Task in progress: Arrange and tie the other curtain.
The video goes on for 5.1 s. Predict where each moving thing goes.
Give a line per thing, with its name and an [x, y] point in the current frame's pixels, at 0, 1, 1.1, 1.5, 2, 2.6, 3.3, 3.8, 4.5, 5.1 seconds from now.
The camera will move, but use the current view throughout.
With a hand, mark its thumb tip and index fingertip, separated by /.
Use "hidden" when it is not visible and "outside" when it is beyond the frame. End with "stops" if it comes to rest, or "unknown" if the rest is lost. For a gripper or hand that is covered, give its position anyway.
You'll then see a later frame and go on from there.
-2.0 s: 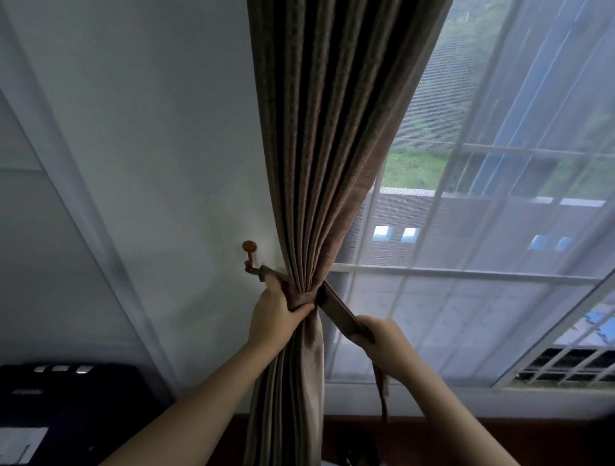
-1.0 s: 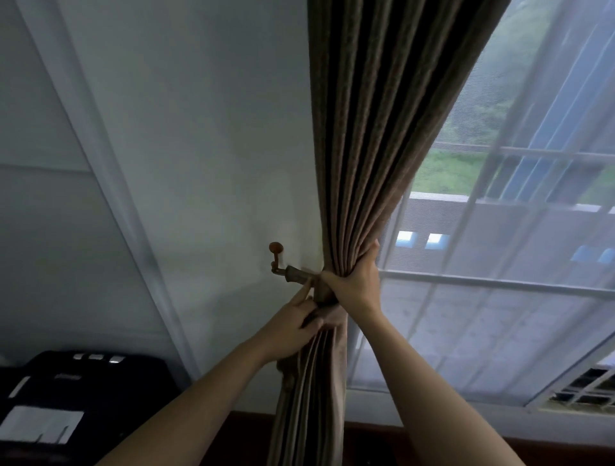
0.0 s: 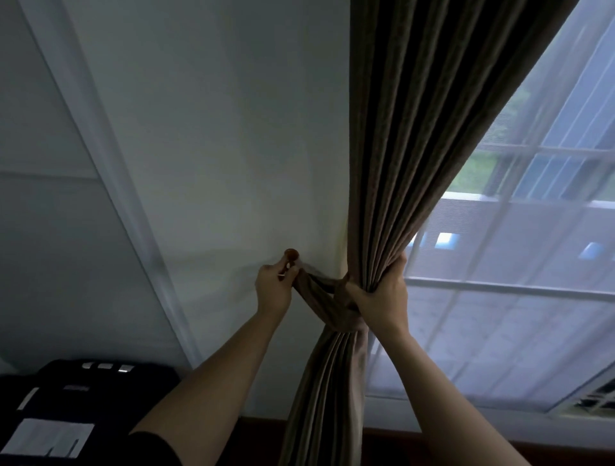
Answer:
brown pleated curtain: [379, 240] [374, 237] [372, 238] [356, 240] [334, 252] [335, 253] [344, 254] [344, 255] [338, 254] [336, 253]
left hand: [294, 267]/[291, 257] [295, 283]/[294, 281] [294, 282]/[291, 283] [288, 289]/[294, 274] [311, 353]/[310, 337] [303, 350]/[297, 338] [301, 341]/[297, 339] [323, 350]/[314, 349] [304, 350]/[304, 350] [312, 359]/[303, 362]
right hand: [352, 281]/[389, 247] [350, 281]/[381, 244] [349, 282]/[380, 245] [355, 326]/[382, 293] [322, 355]/[321, 316] [330, 353]/[334, 342] [374, 350]/[378, 351] [334, 342]/[340, 341] [339, 350]/[341, 349] [330, 343]/[336, 346]

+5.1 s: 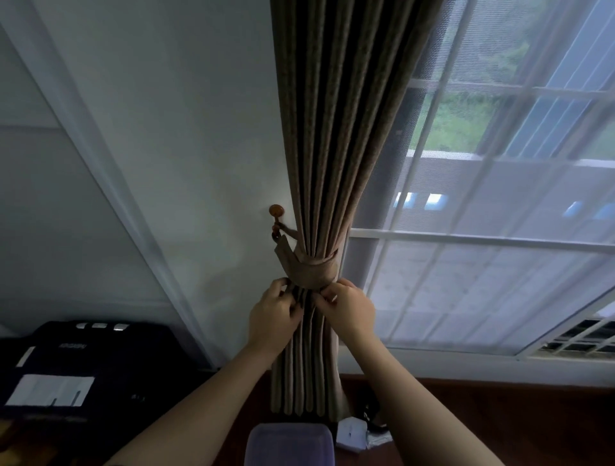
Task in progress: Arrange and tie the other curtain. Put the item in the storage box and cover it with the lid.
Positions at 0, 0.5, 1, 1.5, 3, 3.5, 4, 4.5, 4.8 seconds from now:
brown pleated curtain: [322, 208] [326, 210] [304, 207] [306, 233] [301, 371] stops
purple plastic storage box: [289, 452] [289, 452] [289, 452] [289, 452] outside outside outside stops
purple plastic lid: [289, 447] [289, 447] [289, 447] [289, 447] outside outside outside stops
left hand: [299, 310]/[290, 313] [285, 299]/[283, 309] [287, 325]/[283, 323] [283, 431]/[278, 430] outside outside outside outside/[351, 461] outside
right hand: [315, 295]/[321, 297] [330, 296]/[331, 296] [332, 323]/[331, 322] [357, 424]/[360, 423] outside outside outside outside outside

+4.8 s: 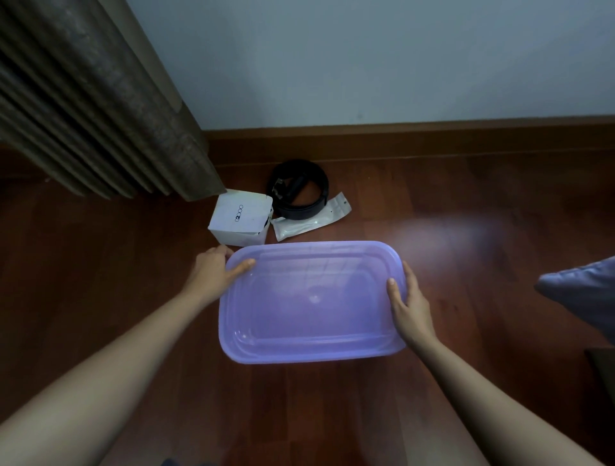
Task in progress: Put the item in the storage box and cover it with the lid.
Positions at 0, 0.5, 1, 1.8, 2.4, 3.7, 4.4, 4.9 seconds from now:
purple plastic lid: [312, 299] [313, 298] [332, 283] [451, 255] [445, 257] stops
small white cardboard box: [240, 217] [240, 217] [240, 217] [240, 217] [240, 217] [223, 223] [306, 293] [287, 291]
left hand: [253, 259]/[235, 261] [254, 254]/[232, 255] [255, 224]/[244, 225] [271, 272]/[257, 241] [272, 253]/[253, 225] [229, 225]/[209, 215] [284, 333]/[295, 286] [296, 337]/[314, 293]
right hand: [390, 279]/[404, 261] [393, 281]/[405, 265] [427, 267]/[439, 248] [472, 301]/[509, 307] [411, 268]/[441, 250] [396, 305]/[405, 256] stops

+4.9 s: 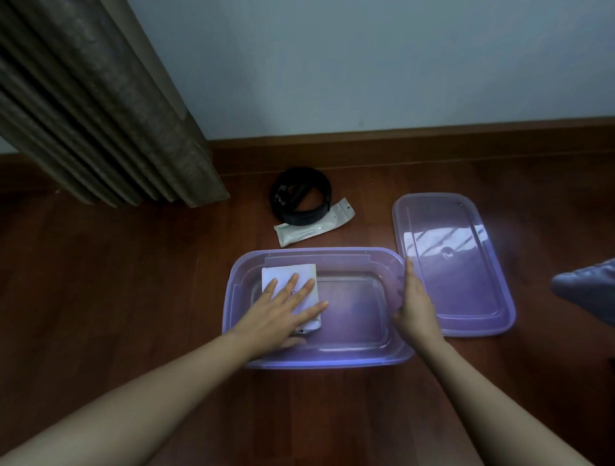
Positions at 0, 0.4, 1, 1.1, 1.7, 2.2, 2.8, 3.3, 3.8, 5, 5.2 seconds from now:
small white cardboard box: [290, 297] [282, 291] stops
coiled black belt: [301, 196] [301, 196] [301, 196] [301, 196] [301, 195] [300, 192] [347, 256] [355, 299] stops
white plastic packet with strap: [315, 226] [315, 226] [315, 226] [315, 226] [315, 226] [315, 226] [315, 226] [315, 226] [322, 222] [347, 273] [346, 272]
left hand: [300, 343]/[318, 297] [289, 329]/[312, 293] [297, 331]/[311, 289] [304, 320]/[311, 274] [296, 197]/[287, 193] [289, 203]/[278, 192] [321, 255]/[330, 228] [325, 280]/[335, 271] [304, 228]/[294, 220] [343, 283]/[355, 278] [342, 287]/[350, 275]
right hand: [403, 308]/[410, 258] [402, 307]/[408, 258] [403, 308]/[408, 257] [403, 308]/[408, 257] [404, 307]/[409, 257] [405, 306]/[412, 254] [405, 284]/[408, 258] [399, 292]/[404, 263] [404, 293]/[405, 258] [373, 297]/[382, 282] [373, 301]/[382, 284]

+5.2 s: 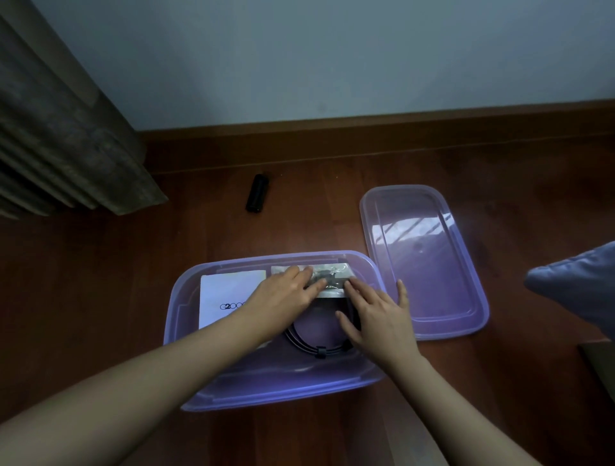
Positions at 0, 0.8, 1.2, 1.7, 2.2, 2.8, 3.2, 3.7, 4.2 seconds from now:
purple plastic lid: [423, 258] [423, 258] [423, 258] [422, 256] [426, 248] [297, 294] [285, 318] stops
small black rectangular case: [257, 193] [252, 197] [296, 211] [335, 318] [328, 326] hidden hidden hidden hidden
left hand: [308, 299]/[316, 284] [250, 212]/[247, 196] [288, 229]/[291, 215] [313, 319]/[321, 311] [306, 281]/[309, 286] [189, 279]/[184, 262] [176, 320]/[158, 296] [174, 274]/[196, 286] [175, 271]/[195, 294]
right hand: [343, 312]/[353, 290] [346, 305]/[352, 284] [367, 291]/[367, 272] [422, 309]/[442, 341] [437, 300]/[460, 298] [392, 314]/[388, 280] [378, 316]/[383, 284] [383, 263]/[393, 258] [377, 262]/[372, 278]

